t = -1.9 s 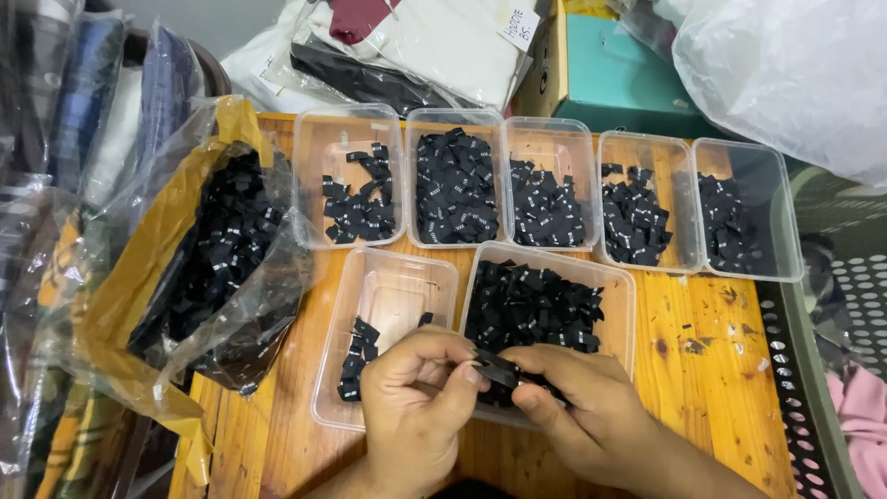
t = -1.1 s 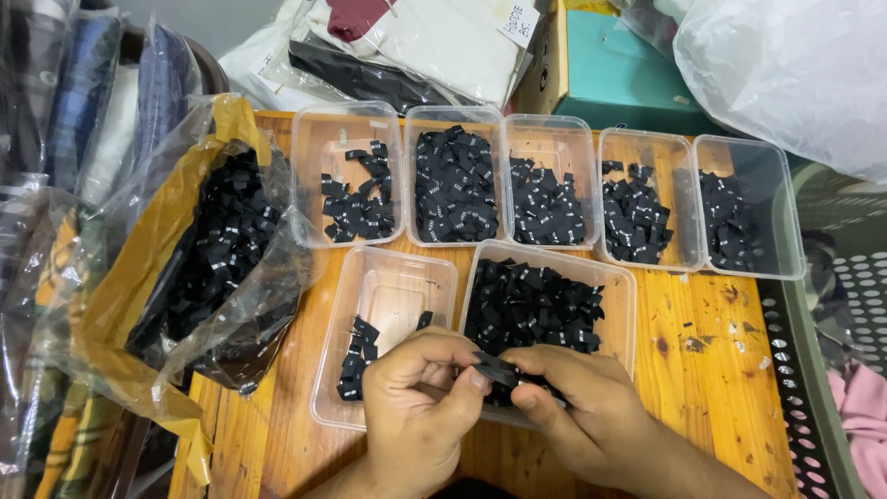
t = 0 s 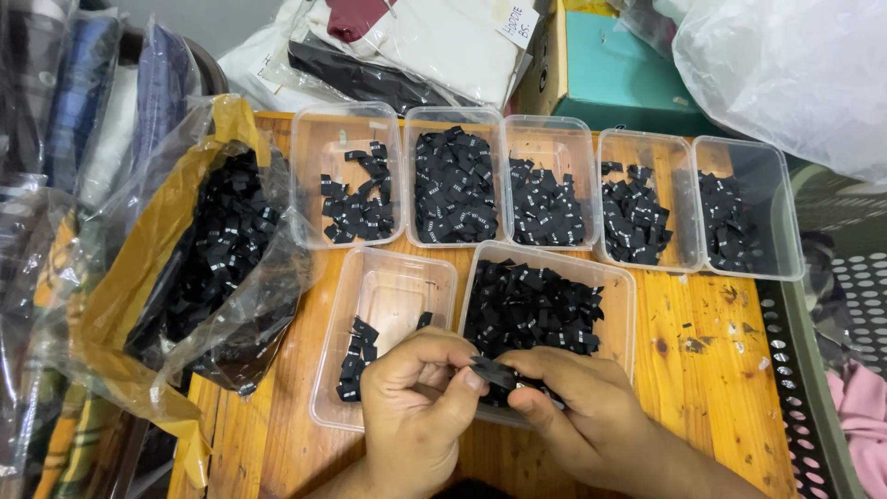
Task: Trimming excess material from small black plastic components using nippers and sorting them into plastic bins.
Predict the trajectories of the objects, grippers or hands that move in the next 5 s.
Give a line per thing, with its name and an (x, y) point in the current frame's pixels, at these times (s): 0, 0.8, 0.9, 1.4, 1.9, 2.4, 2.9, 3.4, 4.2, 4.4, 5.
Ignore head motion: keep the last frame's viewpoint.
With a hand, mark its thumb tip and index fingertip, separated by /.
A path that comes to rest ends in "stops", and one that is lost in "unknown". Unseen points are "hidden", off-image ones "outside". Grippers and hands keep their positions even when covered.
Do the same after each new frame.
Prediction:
black thread snips: (514, 378) (512, 378) (513, 378) (513, 380) (515, 379) (520, 371) (570, 358) (575, 354) (578, 376) (578, 373) (589, 340)
small black fabric label: (471, 366) (470, 364) (471, 364) (471, 365) (471, 365) (479, 360) (518, 368) (517, 362) (522, 374) (523, 375) (518, 356)
left hand: (476, 367)/(473, 368) (477, 366)/(473, 363) (476, 364)/(473, 364) (477, 366)/(473, 363) (476, 366)/(473, 367) (476, 362)/(472, 363) (516, 373)/(512, 370) (536, 388)/(517, 340) (517, 381)/(520, 378) (517, 383)/(518, 380) (517, 377)/(511, 358)
right hand: (518, 399)/(495, 373) (517, 399)/(493, 372) (517, 398)/(495, 372) (514, 397)/(492, 371) (517, 397)/(492, 379) (524, 391)/(502, 366) (532, 365)/(526, 360) (542, 355)/(542, 360) (534, 382)/(538, 366) (536, 382)/(537, 366) (534, 358)/(538, 360)

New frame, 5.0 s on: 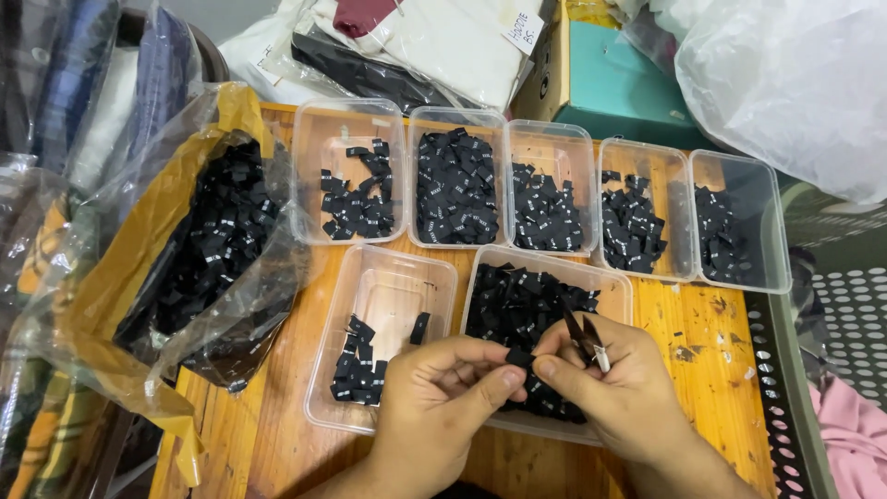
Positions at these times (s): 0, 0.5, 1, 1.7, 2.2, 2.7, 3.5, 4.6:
black thread snips: (590, 345) (585, 351) (587, 364) (585, 339) (572, 336) (571, 339) (571, 347) (556, 350)
left hand: (519, 380)/(514, 360) (516, 372)/(507, 354) (521, 379)/(518, 374) (509, 368)/(509, 345) (514, 372)/(506, 350) (507, 370)/(499, 349) (510, 369)/(502, 351) (503, 364)/(485, 342)
right hand: (535, 362)/(539, 364) (529, 361)/(534, 366) (534, 376)/(538, 373) (536, 356)/(542, 364) (528, 349)/(539, 368) (528, 353)/(533, 370) (520, 372)/(529, 374) (511, 377)/(526, 381)

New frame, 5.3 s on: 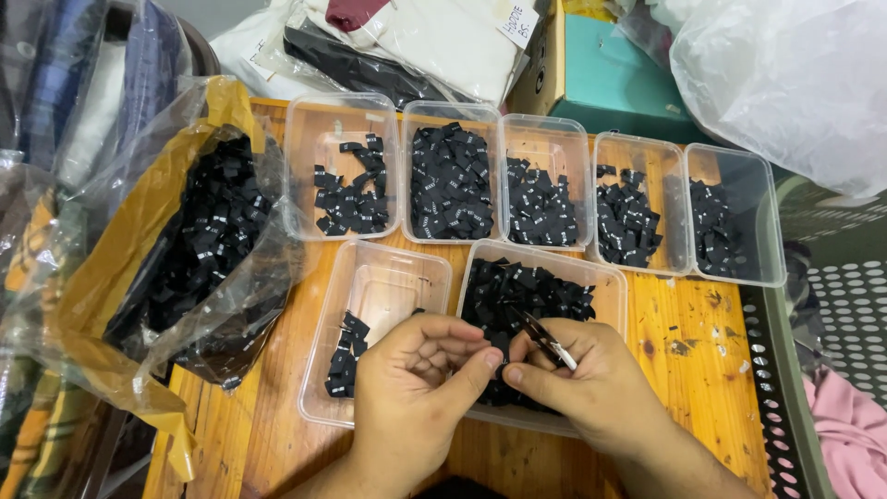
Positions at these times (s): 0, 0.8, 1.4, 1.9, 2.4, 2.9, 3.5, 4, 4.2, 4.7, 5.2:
black thread snips: (549, 344) (554, 357) (552, 367) (573, 361) (583, 338) (586, 331) (583, 339) (588, 339) (594, 325) (589, 333) (578, 344)
small black fabric label: (498, 347) (502, 354) (502, 355) (513, 372) (516, 357) (518, 352) (518, 351) (520, 354) (522, 350) (518, 350) (512, 351)
left hand: (495, 356)/(478, 337) (500, 366)/(478, 342) (499, 365)/(479, 343) (512, 378)/(495, 356) (507, 371)/(507, 354) (514, 377)/(508, 350) (508, 372)/(506, 349) (509, 374)/(507, 350) (525, 389)/(511, 342) (516, 375)/(505, 347) (506, 366)/(506, 350)
right hand: (504, 371)/(518, 375) (505, 374)/(515, 378) (502, 382)/(513, 382) (520, 376)/(529, 378) (528, 353)/(529, 358) (533, 345)/(532, 354) (533, 356)/(526, 344) (531, 353)/(527, 353) (541, 343)/(537, 344) (531, 347)/(533, 350) (520, 355)/(518, 358)

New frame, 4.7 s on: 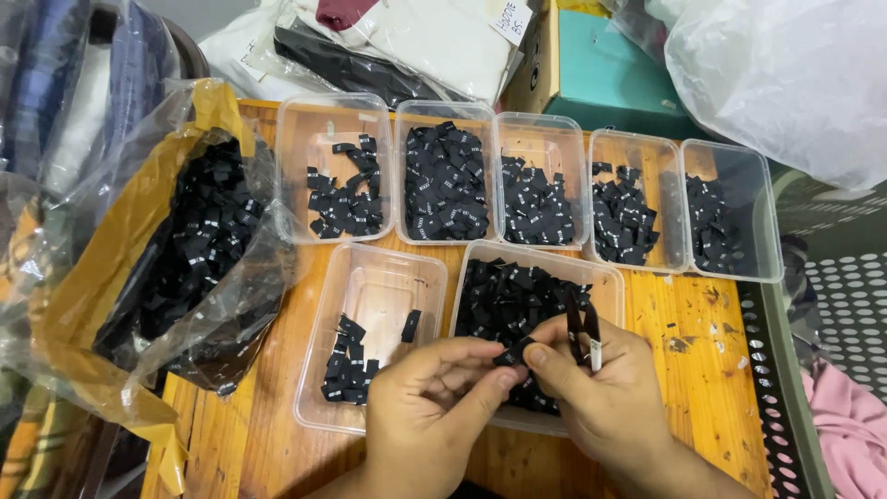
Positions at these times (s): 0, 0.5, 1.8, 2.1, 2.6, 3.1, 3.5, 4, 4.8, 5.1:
black thread snips: (586, 334) (575, 345) (578, 350) (578, 348) (580, 349) (577, 350) (573, 354) (570, 351) (568, 357) (507, 366)
small black fabric label: (514, 352) (508, 354) (512, 357) (513, 358) (514, 358) (506, 359) (509, 358) (501, 352) (496, 358) (464, 348)
left hand: (513, 378)/(501, 350) (503, 369)/(502, 353) (510, 370)/(504, 350) (510, 370)/(509, 357) (511, 372)/(510, 354) (510, 374)/(504, 345) (506, 373)/(504, 350) (489, 360)/(491, 352) (484, 366)/(485, 359) (459, 355)/(456, 352)
right hand: (528, 349)/(530, 352) (517, 358)/(515, 360) (523, 356)/(518, 356) (522, 354)/(518, 357) (522, 357)/(520, 357) (522, 357)/(522, 360) (518, 361)/(515, 360) (524, 357)/(516, 351) (554, 361)/(520, 346) (524, 386)/(489, 373)

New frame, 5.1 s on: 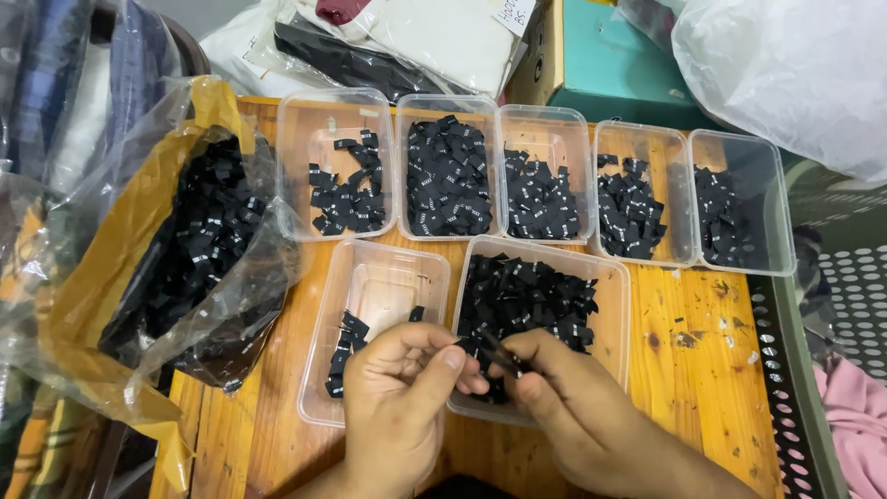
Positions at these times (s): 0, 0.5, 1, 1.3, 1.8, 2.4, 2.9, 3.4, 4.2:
black thread snips: (510, 363) (503, 372) stops
right hand: (527, 384)/(492, 370) (509, 391)/(479, 384) (503, 394)/(475, 390) (503, 400)/(477, 394) (504, 396)/(480, 394) (503, 397)/(478, 392) (500, 395)/(477, 394) (506, 390)/(483, 387) (501, 398)/(483, 385)

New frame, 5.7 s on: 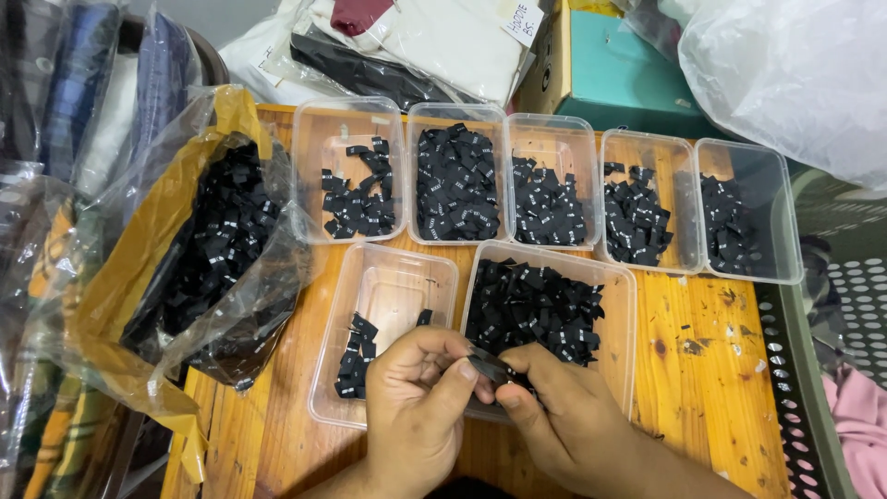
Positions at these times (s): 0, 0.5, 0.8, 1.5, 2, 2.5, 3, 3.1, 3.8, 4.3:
black thread snips: (506, 373) (507, 374) (510, 369) (556, 357) (516, 373) (510, 382) (511, 382) (511, 381) (511, 381) (519, 366)
small black fabric label: (471, 360) (472, 360) (475, 360) (508, 367) (478, 365) (473, 368) (473, 366) (474, 366) (474, 366) (480, 361)
left hand: (472, 360)/(470, 360) (474, 362)/(469, 362) (471, 360)/(467, 360) (499, 370)/(491, 374) (474, 364)/(466, 368) stops
right hand: (508, 394)/(491, 383) (510, 395)/(496, 387) (514, 394)/(495, 382) (521, 373)/(511, 360) (520, 391)/(501, 389) (507, 395)/(491, 394) (507, 395)/(488, 395) (512, 396)/(489, 395) (508, 401)/(486, 392) (524, 382)/(507, 381)

